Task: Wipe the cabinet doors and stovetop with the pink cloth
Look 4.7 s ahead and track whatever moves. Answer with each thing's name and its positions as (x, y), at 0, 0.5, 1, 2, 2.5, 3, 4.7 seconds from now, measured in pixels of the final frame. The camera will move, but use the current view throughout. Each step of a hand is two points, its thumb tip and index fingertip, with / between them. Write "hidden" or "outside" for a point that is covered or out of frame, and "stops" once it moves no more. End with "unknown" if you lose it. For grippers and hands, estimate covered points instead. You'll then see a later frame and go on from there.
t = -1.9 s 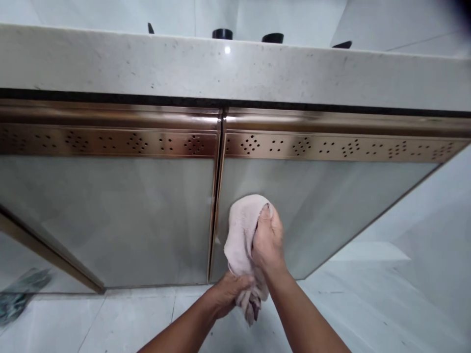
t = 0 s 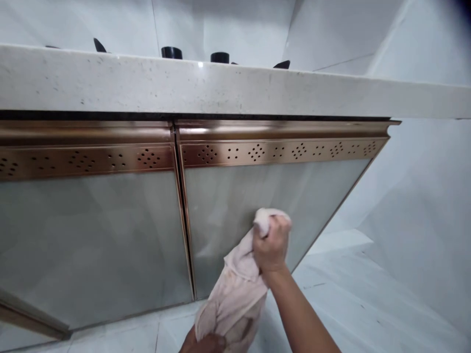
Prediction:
pink cloth: (240, 282) (241, 276) (235, 272) (232, 300) (226, 299) (224, 293) (227, 256)
right hand: (259, 227)/(263, 215) (256, 229)/(261, 217) (246, 229)/(253, 216) (236, 262)/(230, 259) (231, 257)/(224, 253) (230, 253)/(224, 252) unknown

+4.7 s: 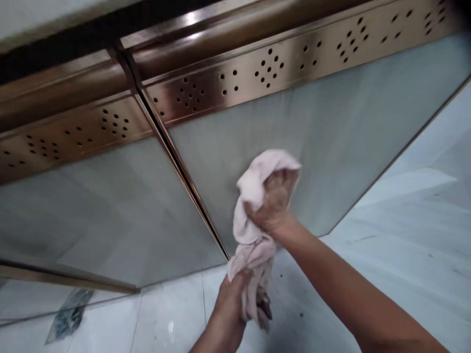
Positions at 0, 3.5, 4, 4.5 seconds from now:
pink cloth: (252, 227) (209, 199) (196, 235) (255, 199)

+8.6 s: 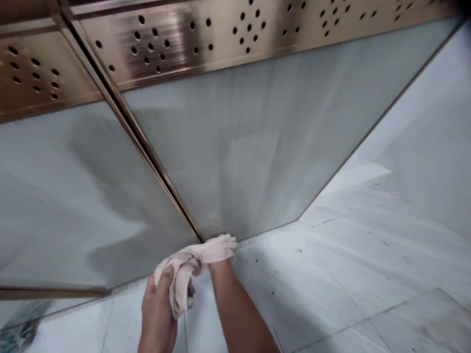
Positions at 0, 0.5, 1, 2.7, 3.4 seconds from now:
pink cloth: (190, 263) (263, 247) (202, 252) outside (104, 218)
left hand: (178, 267)/(174, 265) (239, 296)/(234, 304) (187, 277)/(190, 278) outside (80, 308)/(94, 293)

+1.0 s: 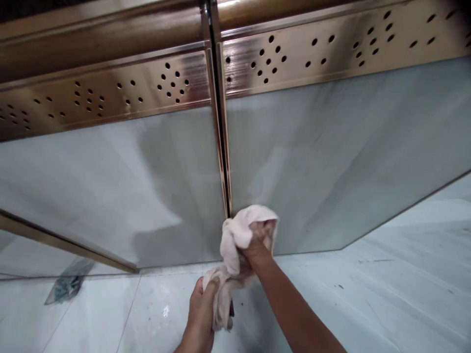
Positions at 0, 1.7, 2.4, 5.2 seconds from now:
pink cloth: (233, 255) (70, 222) (187, 201) (117, 258)
left hand: (220, 275)/(219, 277) (59, 226)/(80, 222) (153, 274)/(158, 265) (140, 264)/(143, 257)

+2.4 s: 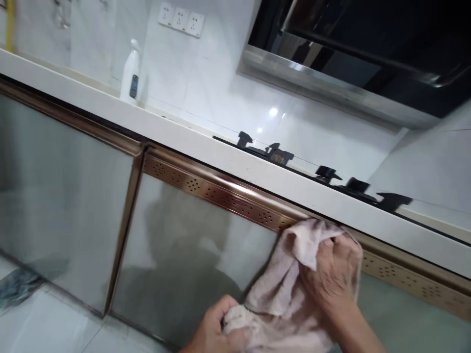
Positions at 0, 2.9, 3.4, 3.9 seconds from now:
pink cloth: (288, 289) (144, 284) (144, 352) outside
left hand: (249, 332)/(238, 324) (156, 305)/(155, 297) (144, 330)/(141, 329) (182, 323)/(183, 313)
right hand: (306, 249)/(313, 236) (134, 269)/(129, 255) unknown

